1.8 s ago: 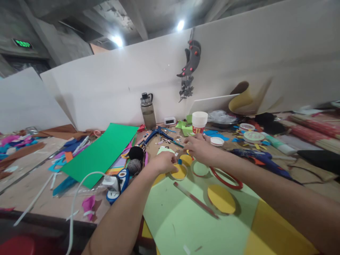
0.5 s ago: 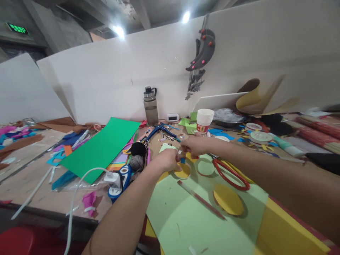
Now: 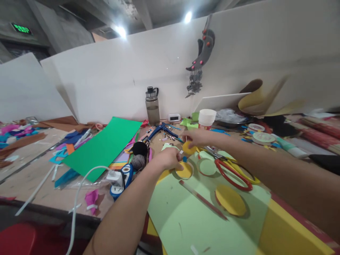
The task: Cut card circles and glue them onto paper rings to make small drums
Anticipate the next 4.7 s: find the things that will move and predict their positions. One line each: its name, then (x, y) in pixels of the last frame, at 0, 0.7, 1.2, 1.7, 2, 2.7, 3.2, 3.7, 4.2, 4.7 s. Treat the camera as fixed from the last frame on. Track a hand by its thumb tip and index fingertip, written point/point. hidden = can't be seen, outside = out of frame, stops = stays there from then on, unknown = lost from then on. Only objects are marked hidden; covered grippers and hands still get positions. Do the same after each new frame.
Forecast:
small yellow card circle: (189, 148) (182, 154) stops
left hand: (181, 170)/(180, 163) (181, 171)/(180, 164) (182, 172)/(180, 164) (185, 169)/(179, 164) (180, 142)/(175, 148) (178, 139)/(179, 142) (176, 132)/(174, 145) (180, 140)/(180, 141) (183, 143)/(183, 143) (184, 144)/(185, 144)
right hand: (190, 147)/(185, 144) (193, 151)/(192, 151) (192, 146)/(192, 147) (205, 138)/(204, 142) (202, 162)/(194, 167) (218, 161)/(208, 161) (225, 150)/(216, 151) (216, 154)/(211, 153) (213, 159)/(207, 159) (211, 160)/(206, 161)

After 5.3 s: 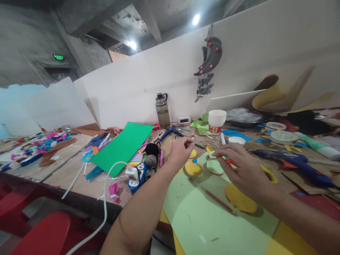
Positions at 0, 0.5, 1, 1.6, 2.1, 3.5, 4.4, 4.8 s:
right hand: (219, 157)/(213, 157) (218, 158)/(213, 158) (218, 157)/(213, 157) (235, 142)/(228, 143) (266, 123)/(257, 121) (220, 143)/(216, 145) (229, 118)/(228, 112) unknown

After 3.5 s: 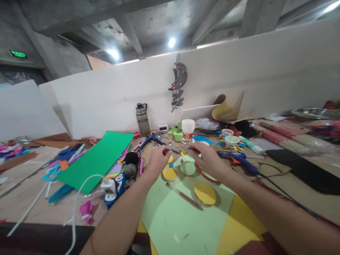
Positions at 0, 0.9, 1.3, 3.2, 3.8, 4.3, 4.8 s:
scissors with red and yellow handles: (204, 172) (204, 172) (204, 172) (204, 166) (191, 151) (198, 160) (198, 168)
blue paper scrap: hidden hidden hidden (164, 142) (167, 141) (171, 142) (174, 143)
left hand: (170, 151)/(171, 152) (170, 149)/(171, 150) (168, 147)/(169, 148) (164, 140)/(160, 141) (166, 142)/(163, 143) (170, 142)/(166, 143) (173, 144)/(169, 145)
right hand: (189, 150)/(187, 151) (197, 128)/(196, 123) unknown

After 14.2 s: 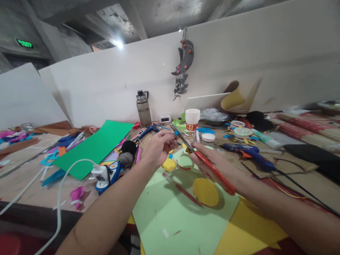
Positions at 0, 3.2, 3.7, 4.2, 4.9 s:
blue paper scrap: (176, 133) (173, 131) (173, 132) (172, 134) (170, 147)
left hand: (177, 136)/(172, 136) (173, 129)/(169, 129) (174, 130)/(169, 129) (171, 131)/(167, 130) (172, 147)/(173, 144)

